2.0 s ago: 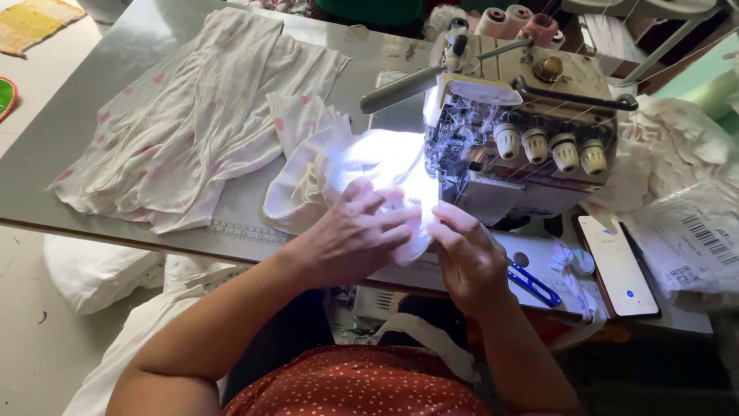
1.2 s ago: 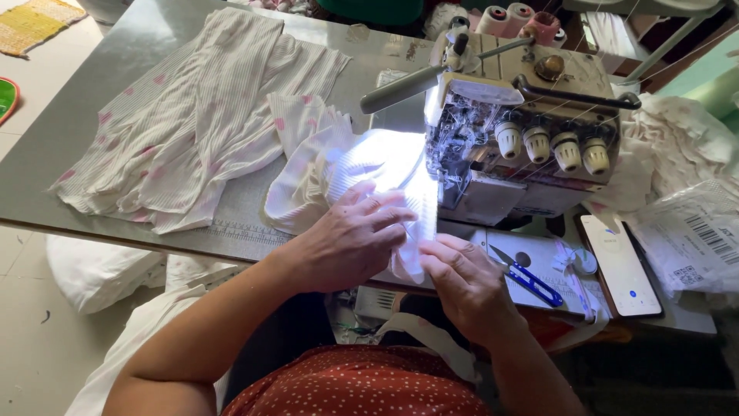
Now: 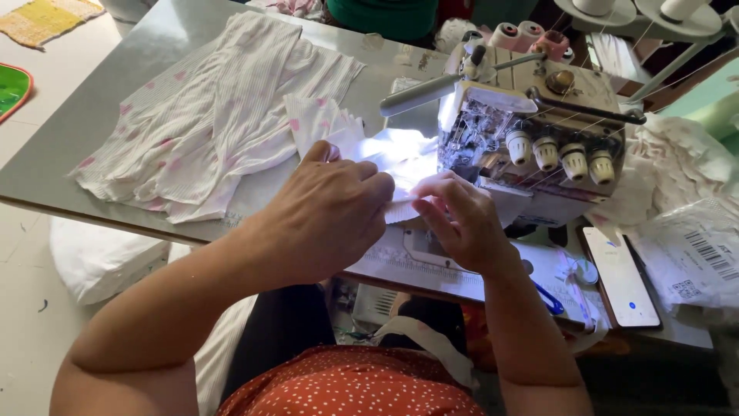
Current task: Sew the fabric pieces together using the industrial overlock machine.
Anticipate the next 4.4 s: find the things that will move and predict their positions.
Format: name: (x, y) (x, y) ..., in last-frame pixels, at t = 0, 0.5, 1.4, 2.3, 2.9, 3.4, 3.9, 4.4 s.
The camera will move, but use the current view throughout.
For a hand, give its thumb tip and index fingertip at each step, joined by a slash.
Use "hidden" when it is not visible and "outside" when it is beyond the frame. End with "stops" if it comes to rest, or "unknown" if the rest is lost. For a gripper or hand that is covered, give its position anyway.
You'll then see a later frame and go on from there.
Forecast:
white ribbed garment with pink hearts: (369, 158) (363, 169) (365, 143) (373, 157) (372, 176) (372, 184) (378, 175) (367, 188)
left hand: (386, 207)/(366, 217) (433, 258)/(425, 243) (415, 207)/(441, 186) (350, 210)/(355, 174) (321, 162)/(339, 150) (319, 181)/(312, 181) (375, 223)/(362, 232) (352, 155)/(372, 143)
right hand: (418, 205)/(416, 197) (434, 245)/(439, 246) (448, 201)/(447, 200) (442, 204)/(440, 196) (439, 205)/(438, 198) (444, 203)/(439, 196) (421, 208)/(418, 200) (421, 207)/(413, 205)

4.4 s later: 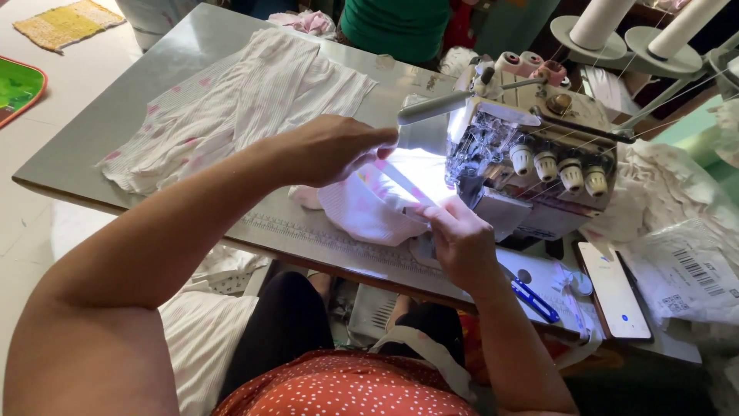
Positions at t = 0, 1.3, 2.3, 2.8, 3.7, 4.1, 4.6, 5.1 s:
white ribbed garment with pink hearts: (375, 194) (386, 192) (386, 188) (364, 179) (379, 175) (383, 188) (382, 190) (384, 200)
left hand: (363, 162)/(382, 153) (361, 251)/(358, 260) (375, 248)/(363, 263) (421, 212)/(427, 185) (427, 207)/(431, 191) (361, 181)/(379, 167) (345, 217)/(334, 220) (347, 250)/(345, 250)
right hand: (425, 215)/(418, 213) (427, 228)/(427, 226) (430, 212)/(427, 204) (445, 234)/(443, 232) (451, 205)/(448, 200) (450, 202)/(447, 199) stops

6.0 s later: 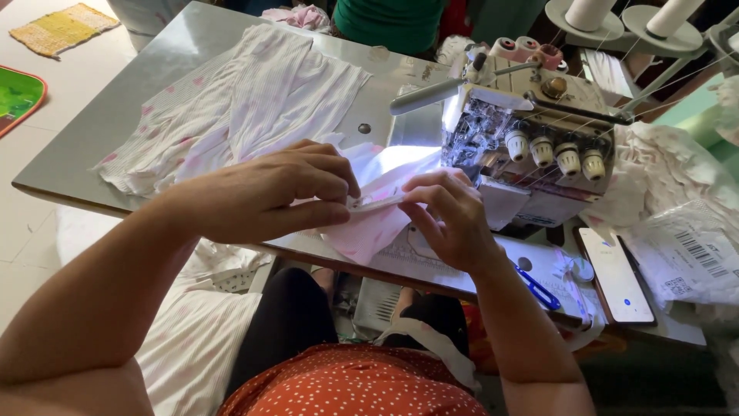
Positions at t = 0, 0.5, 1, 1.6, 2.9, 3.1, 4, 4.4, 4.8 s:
white ribbed garment with pink hearts: (375, 187) (375, 188) (361, 177) (374, 182) (392, 186) (395, 182) (381, 192) (377, 182) (377, 179)
left hand: (345, 217)/(352, 220) (347, 219)/(351, 221) (421, 223)/(439, 162) (405, 221)/(439, 208) (408, 201)/(413, 197) (394, 213)/(399, 208) (447, 313)/(446, 292) (438, 243)/(446, 206) (422, 233)/(430, 215)
right hand: (402, 205)/(406, 200) (407, 201)/(410, 197) (476, 190)/(470, 186) (437, 263)/(438, 262) (447, 222)/(441, 215) (447, 220)/(442, 215) (434, 275)/(432, 271) (443, 242)/(440, 237) (449, 212)/(439, 202)

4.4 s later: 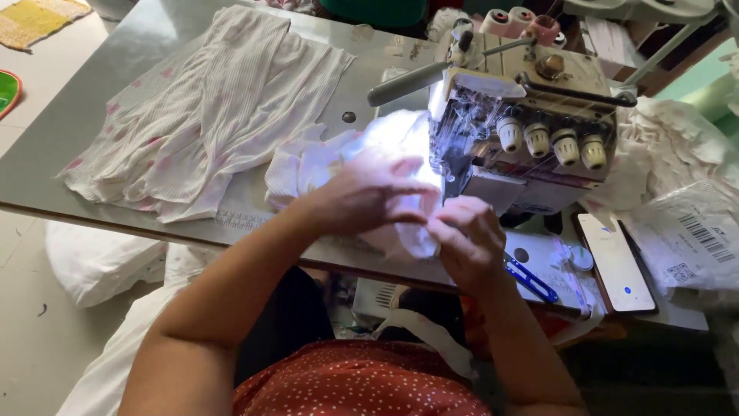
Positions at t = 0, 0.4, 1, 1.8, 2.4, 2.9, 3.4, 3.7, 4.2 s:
white ribbed garment with pink hearts: (358, 171) (360, 168) (363, 188) (361, 180) (363, 159) (358, 143) (328, 166) stops
blue thread snips: (529, 278) (529, 278) (529, 278) (529, 278) (529, 278) (529, 278) (515, 277) (493, 228) (436, 159)
left hand: (424, 232)/(431, 193) (405, 223)/(414, 204) (417, 285)/(419, 284) (414, 223)/(428, 210) (386, 196)/(421, 196) (373, 139)/(401, 135) (375, 178)/(377, 149) (400, 148)/(394, 149) (399, 147)/(394, 149)
right hand: (430, 231)/(427, 225) (435, 199)/(424, 188) (430, 236)/(426, 233) (435, 252)/(430, 244) (433, 213)/(431, 203) (444, 229)/(442, 210) (512, 277)/(506, 259) (478, 237)/(494, 209) (435, 174)/(441, 160)

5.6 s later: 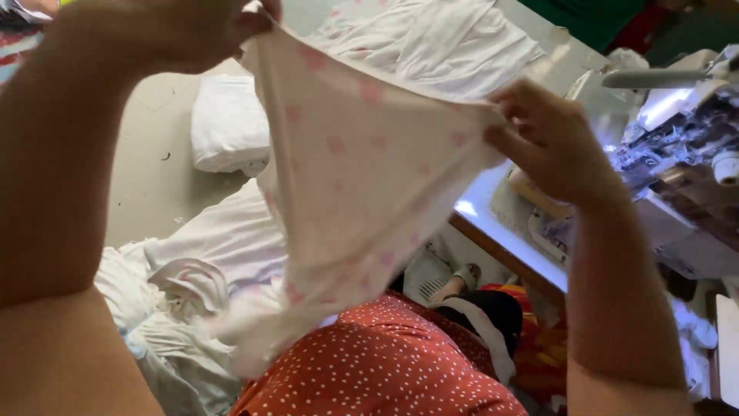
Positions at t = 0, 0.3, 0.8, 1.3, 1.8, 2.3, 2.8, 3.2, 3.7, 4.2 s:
white ribbed garment with pink hearts: (352, 179) (270, 126) (305, 237) stops
white fabric strip with pink hearts: (483, 326) (483, 326) (483, 326) (483, 326) (510, 341) (530, 365) (538, 354) (577, 335) (536, 225) (508, 217)
left hand: (264, 24)/(271, 29) (151, 7)/(139, 57) (259, 228)/(271, 218) (540, 367)/(549, 376) outside/(533, 415) (515, 348)/(499, 343) (531, 360)/(524, 360) (493, 317)/(497, 316) (418, 135)/(425, 127) (401, 132)/(390, 135)
right hand: (485, 124)/(486, 112) (393, 178)/(368, 169) (373, 283)/(352, 275) (502, 356)/(511, 345) (515, 353)/(514, 353) (516, 371)/(523, 359) (525, 368)/(524, 359) (609, 397)/(614, 399) (620, 371)/(611, 361) (621, 344)/(614, 329)

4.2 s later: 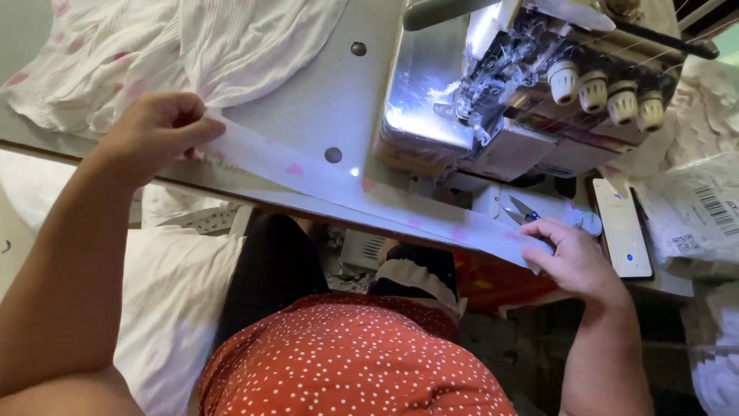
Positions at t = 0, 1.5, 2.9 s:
white fabric strip with pink hearts: (367, 194) (445, 233) (477, 193)
left hand: (220, 130)/(207, 140) (464, 208)/(472, 170) (450, 219)/(462, 208)
right hand: (528, 251)/(519, 238) (468, 210)/(458, 205) (529, 143)/(522, 132)

